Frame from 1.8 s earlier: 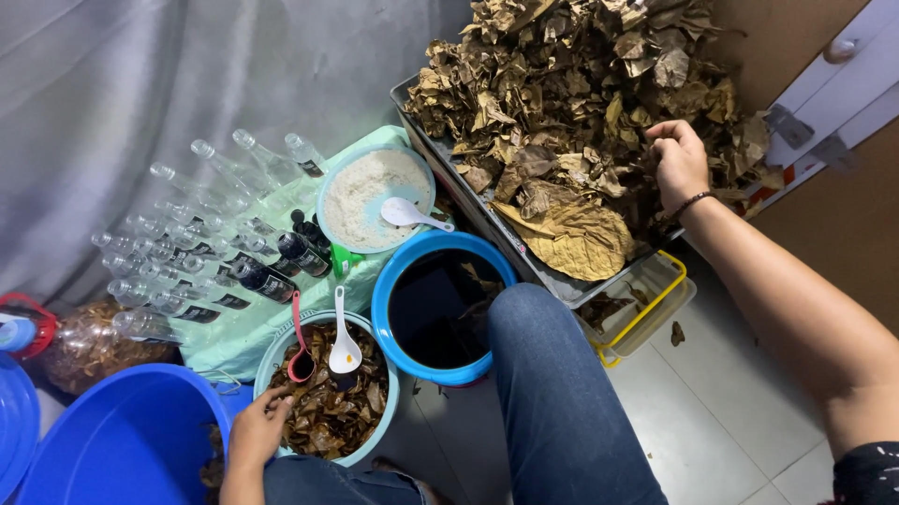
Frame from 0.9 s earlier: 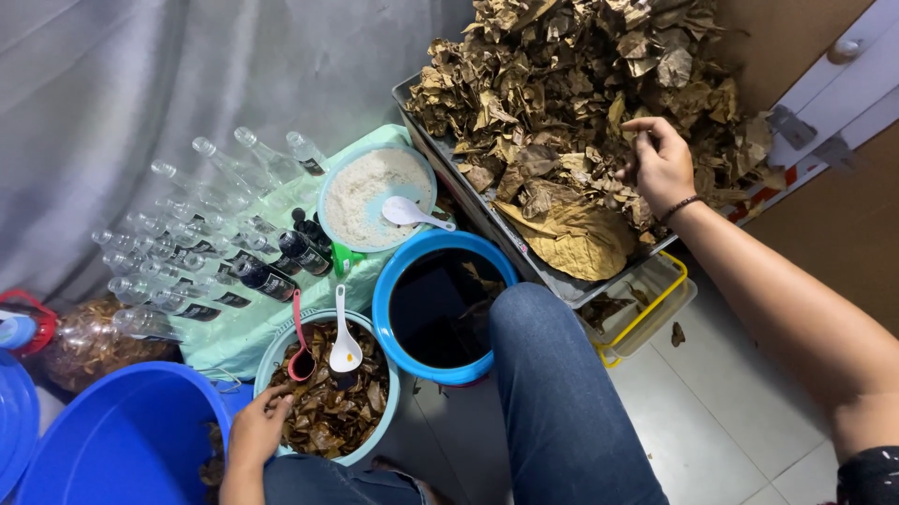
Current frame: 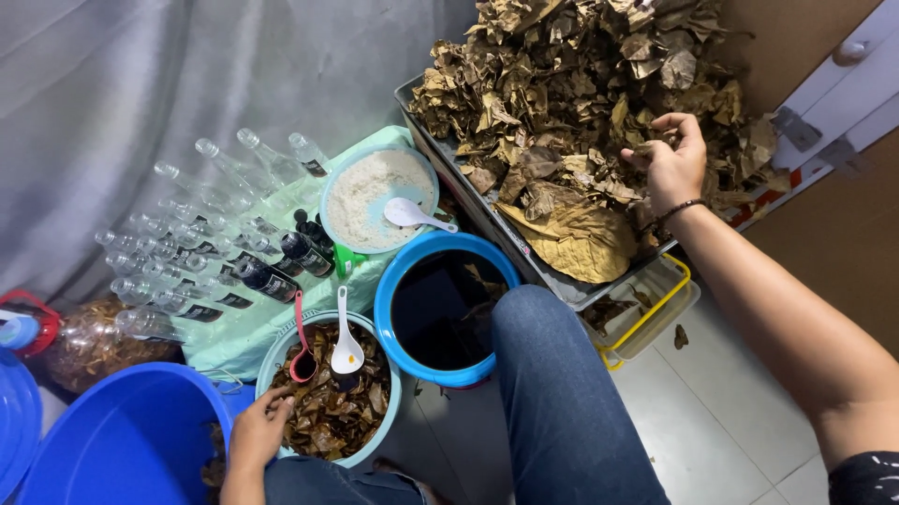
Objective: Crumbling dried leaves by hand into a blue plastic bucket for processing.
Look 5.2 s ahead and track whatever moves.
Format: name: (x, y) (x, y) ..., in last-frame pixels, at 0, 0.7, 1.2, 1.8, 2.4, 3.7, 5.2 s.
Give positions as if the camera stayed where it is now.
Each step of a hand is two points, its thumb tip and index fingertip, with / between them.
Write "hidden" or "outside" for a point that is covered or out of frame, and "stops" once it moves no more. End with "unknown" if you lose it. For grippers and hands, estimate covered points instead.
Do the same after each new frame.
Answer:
handful of dried brown leaves: (657, 142) (644, 139) (577, 169) (546, 191) (565, 210) hidden (537, 184)
left hand: (291, 398)/(289, 390) (291, 398)/(290, 389) (292, 399)/(289, 390) (289, 400)/(289, 392) (292, 399)/(290, 390) (505, 173)/(507, 155) (529, 178)/(527, 170)
right hand: (652, 146)/(656, 128) (641, 151)/(631, 128) (573, 169)/(570, 156) (540, 195)/(555, 204) (572, 199)/(575, 202) (453, 220)/(451, 211) (553, 177)/(556, 160)

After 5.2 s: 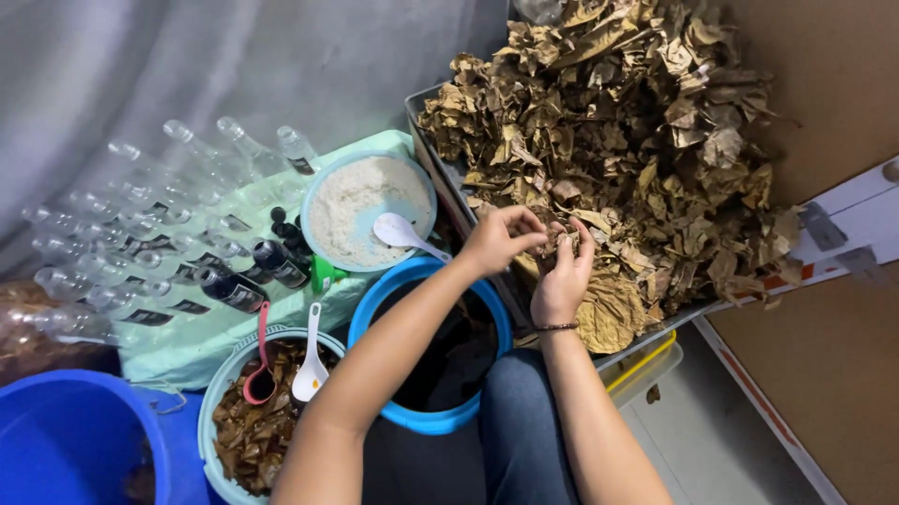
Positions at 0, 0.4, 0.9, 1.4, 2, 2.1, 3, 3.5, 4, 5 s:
handful of dried brown leaves: (553, 244) (548, 244) (571, 255) (598, 261) (597, 261) (591, 261) (440, 274) (300, 349) (110, 438) outside
left hand: (547, 237)/(545, 227) (543, 245)/(547, 238) (565, 209)/(572, 199) (616, 234)/(616, 223) (619, 207)/(615, 204) (594, 197)/(595, 199) (443, 294)/(424, 265) (319, 362)/(298, 352) (143, 436)/(37, 442) outside
right hand: (571, 239)/(577, 221) (565, 237)/(571, 220) (586, 250)/(592, 232) (607, 254)/(619, 240) (601, 256)/(613, 242) (601, 257)/(610, 243) (470, 250)/(446, 248) (315, 316)/(295, 330) (116, 411)/(69, 412) outside

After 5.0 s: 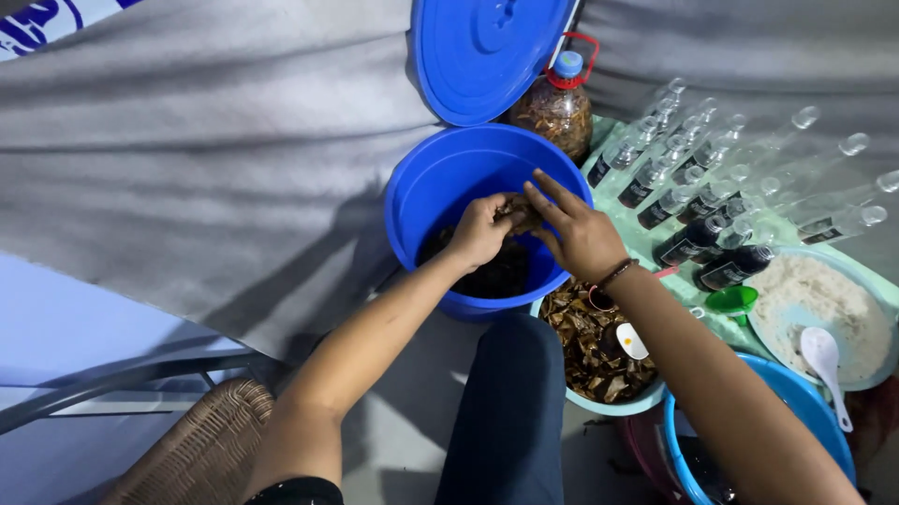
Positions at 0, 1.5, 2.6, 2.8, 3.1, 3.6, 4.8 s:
handful of dried brown leaves: (518, 215) (498, 200) (494, 196) (495, 195) (495, 196) (505, 195) (497, 204)
left hand: (530, 209)/(535, 201) (492, 193)/(506, 178) (502, 189)/(495, 205) (503, 190)/(496, 191) (493, 187)/(492, 201) (492, 196)/(505, 178) (494, 197)/(504, 197)
right hand: (531, 230)/(522, 185) (500, 207)/(512, 198) (514, 212)/(496, 181) (498, 208)/(498, 183) (498, 190)/(500, 187) (510, 193)/(507, 197) (508, 206)/(510, 204)

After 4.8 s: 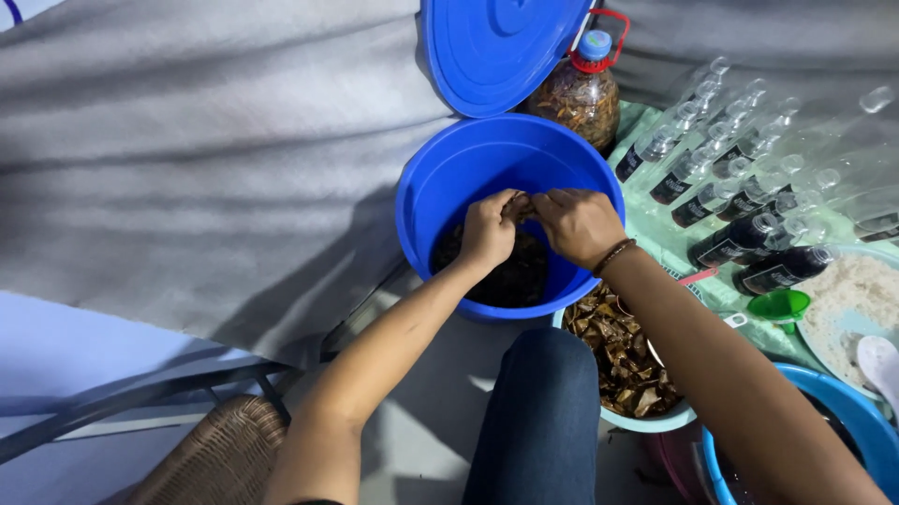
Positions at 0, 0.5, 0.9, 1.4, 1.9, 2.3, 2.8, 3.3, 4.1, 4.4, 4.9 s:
handful of dried brown leaves: (523, 206) (522, 203) (522, 191) (516, 184) (523, 185) (525, 182) (522, 198) (521, 206) (532, 192) stops
left hand: (519, 198)/(531, 198) (520, 191)/(523, 196) (507, 189)/(523, 166) (515, 200)/(488, 157) (524, 197)/(512, 162) (530, 188)/(520, 171) (534, 197)/(537, 183) (530, 199)/(524, 198) (525, 195)/(522, 163) (528, 192)/(524, 179) (534, 195)/(532, 176)
right hand: (536, 209)/(538, 206) (534, 207)/(533, 221) (522, 198)/(515, 206) (528, 191)/(521, 182) (537, 189)/(538, 188) (534, 199)/(532, 191) (538, 205)/(550, 187) (532, 204)/(537, 208) (548, 182)/(546, 174) (541, 180)/(540, 173) (546, 182)/(551, 184)

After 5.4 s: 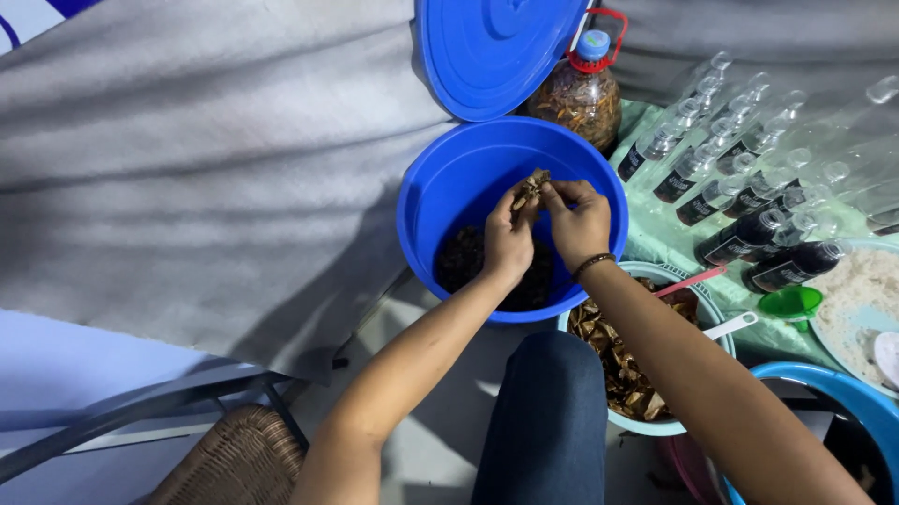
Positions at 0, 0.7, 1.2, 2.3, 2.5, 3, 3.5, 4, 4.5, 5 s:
handful of dried brown leaves: (530, 189) (510, 211) (512, 208) (511, 194) (509, 195) (517, 191) (524, 192) (509, 189) (524, 203) (537, 193)
left hand: (533, 194)/(533, 178) (529, 204)/(538, 201) (517, 201)/(518, 207) (514, 180)/(528, 183) (524, 192)/(527, 191) (513, 173)/(517, 187) (517, 189)/(523, 178) (521, 186)/(524, 193) (523, 186)/(522, 199) (531, 195)/(546, 165)
right hand: (544, 185)/(544, 185) (528, 220)/(516, 200) (519, 214)/(519, 200) (527, 208)/(510, 188) (536, 202)/(522, 193) (524, 189)/(525, 182) (532, 191)/(538, 187) (538, 196)/(517, 174) (526, 210)/(526, 209) (541, 190)/(543, 189)

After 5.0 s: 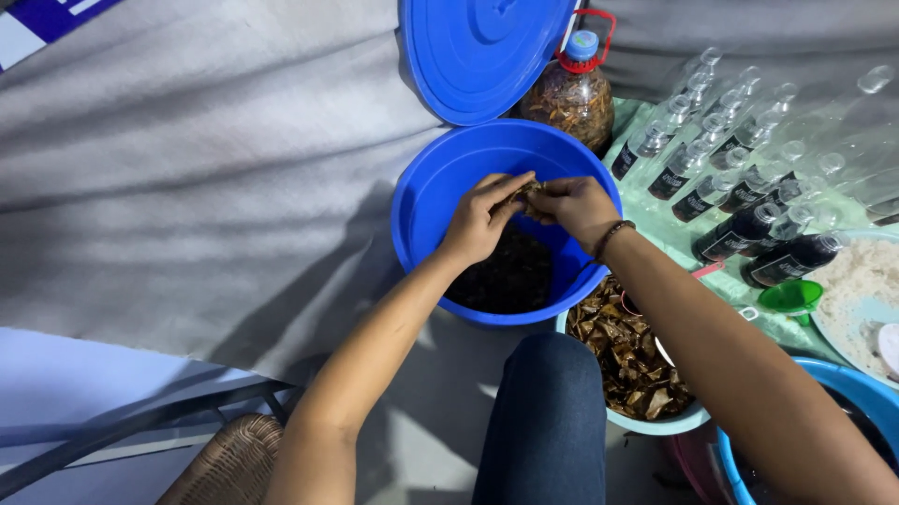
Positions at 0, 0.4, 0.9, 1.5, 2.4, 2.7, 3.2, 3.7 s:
handful of dried brown leaves: (525, 196) (517, 202) (502, 200) (510, 193) (511, 204) (511, 212) (519, 195) (535, 197)
left hand: (519, 199)/(532, 169) (519, 206)/(524, 182) (503, 194)/(506, 196) (498, 181)/(505, 196) (516, 196)/(522, 206) (514, 210)/(512, 221) (513, 190)/(510, 151) (529, 199)/(532, 187)
right hand: (529, 194)/(531, 193) (520, 199)/(536, 201) (516, 214)/(513, 187) (515, 192)/(519, 208) (527, 210)/(515, 185) (519, 212)/(522, 207) (527, 204)/(534, 217) (535, 198)/(533, 217)

